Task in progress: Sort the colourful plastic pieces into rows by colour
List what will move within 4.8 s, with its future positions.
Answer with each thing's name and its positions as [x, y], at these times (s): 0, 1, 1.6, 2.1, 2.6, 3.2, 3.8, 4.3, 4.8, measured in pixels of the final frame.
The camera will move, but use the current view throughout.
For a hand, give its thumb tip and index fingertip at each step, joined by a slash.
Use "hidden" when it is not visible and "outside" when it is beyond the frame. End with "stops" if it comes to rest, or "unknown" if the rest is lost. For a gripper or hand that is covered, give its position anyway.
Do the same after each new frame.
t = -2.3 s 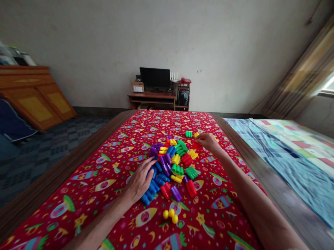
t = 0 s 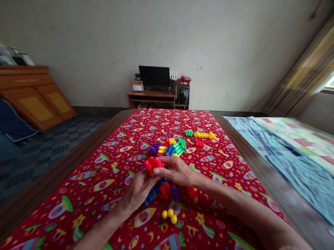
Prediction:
green plastic piece: [189, 133] [189, 133] [189, 133] [189, 133] [195, 140] [205, 150] stops
red plastic piece: [153, 164] [209, 142] [206, 143] hidden hidden [206, 142] stops
green plastic piece: [182, 143] [182, 143] [182, 143] [182, 143] [182, 143] [182, 143] [182, 143] [180, 143] [170, 154]
green plastic piece: [178, 148] [178, 148] [178, 148] [178, 148] [178, 148] [178, 148] [178, 148] [177, 146] [166, 158]
left hand: [158, 174]/[162, 171] [153, 167]/[151, 166] [153, 167]/[151, 166] [153, 167]/[151, 166] [152, 168]/[151, 166] [153, 168]/[152, 166] [153, 167]/[151, 166] [151, 167]/[150, 158] [160, 176]/[162, 166]
right hand: [152, 175]/[149, 172] [208, 141]/[211, 144] [206, 146]/[202, 141] [202, 143]/[198, 140] unknown

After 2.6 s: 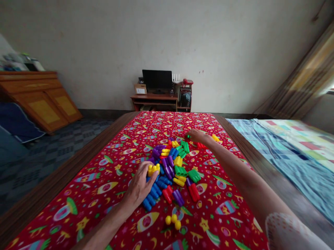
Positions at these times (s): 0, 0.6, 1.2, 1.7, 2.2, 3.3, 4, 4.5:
green plastic piece: [199, 143] [208, 153] stops
green plastic piece: [185, 146] [185, 146] [185, 146] [183, 146] [176, 156] [218, 155] stops
green plastic piece: [181, 151] [181, 151] [181, 151] [180, 149] [170, 161] [163, 177] [165, 178] [158, 174]
left hand: [155, 171]/[154, 169] [156, 170]/[155, 169] [156, 170]/[154, 169] [154, 170]/[153, 161] [163, 179]/[165, 169] [165, 181]/[165, 176] [166, 181]/[164, 181] [162, 176]/[159, 187]

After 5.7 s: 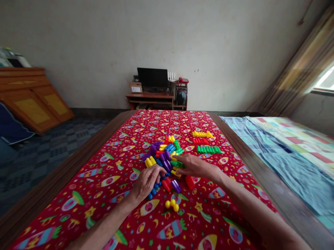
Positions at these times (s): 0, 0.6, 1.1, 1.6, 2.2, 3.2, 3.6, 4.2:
green plastic piece: [177, 164] [187, 158] [185, 162] [184, 167] stops
yellow two-peg piece: [176, 172] [176, 172] [177, 167] [208, 127] [202, 128] hidden hidden hidden
yellow two-peg piece: [171, 139] [171, 139] [171, 139] [171, 139] [171, 139] [192, 126] [196, 127] hidden
right hand: [177, 169]/[174, 161] [185, 155]/[184, 155] [175, 172]/[172, 165] [204, 128]/[206, 127] [202, 127]/[203, 129] [191, 129]/[188, 128] [195, 128]/[196, 127] [185, 133]/[187, 136]

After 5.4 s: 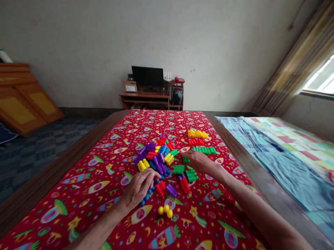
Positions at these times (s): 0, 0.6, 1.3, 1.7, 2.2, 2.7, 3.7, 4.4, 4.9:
green plastic piece: [186, 159] [197, 149] [171, 144] [174, 148] [150, 174] [155, 176] [155, 175] [160, 157] [179, 153]
red plastic piece: [170, 146] [170, 146] [174, 146] [175, 140] [149, 162] [202, 131] hidden [207, 142] [207, 142]
right hand: [187, 163]/[181, 160] [199, 152]/[195, 150] [174, 149]/[173, 150] [178, 136]/[178, 142] [151, 154]/[154, 160] [203, 128]/[201, 130] [186, 132]/[184, 136] [164, 154]/[161, 156] unknown

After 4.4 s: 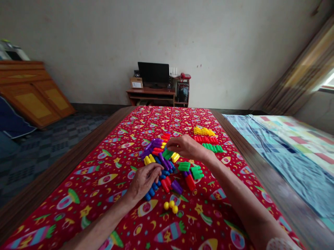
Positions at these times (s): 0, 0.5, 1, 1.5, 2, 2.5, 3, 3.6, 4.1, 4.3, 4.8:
green plastic piece: [184, 167] [184, 167] [184, 167] [184, 167] [184, 167] [184, 167] [184, 167] [184, 167] [184, 167] [184, 167] [170, 168]
green plastic piece: [168, 153] [184, 150] [195, 148] [196, 144] [195, 147] [191, 145] [199, 136] [219, 148] [217, 148] hidden hidden

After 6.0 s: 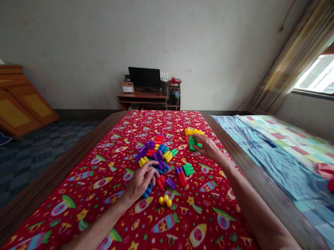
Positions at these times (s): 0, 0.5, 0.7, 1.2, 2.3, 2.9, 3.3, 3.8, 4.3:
green plastic piece: [194, 141] [205, 146] [205, 145] [205, 144] [205, 144] [205, 144] [205, 144] hidden hidden
green plastic piece: [188, 169] [188, 169] [188, 169] [188, 169] [194, 147] stops
green plastic piece: [174, 152] [174, 152] [174, 152] [174, 152] [174, 152] [174, 152] [173, 153] [197, 139] [197, 146]
left hand: [155, 169]/[158, 166] [155, 170]/[160, 169] [155, 171]/[161, 171] [155, 171]/[161, 172] stops
right hand: [194, 147]/[190, 139] [207, 149]/[203, 143] [208, 149]/[203, 143] [205, 147]/[202, 143] [195, 148]/[195, 149] [185, 149]/[184, 153] [174, 156]/[172, 154] [197, 142]/[196, 141] [199, 145]/[192, 147]

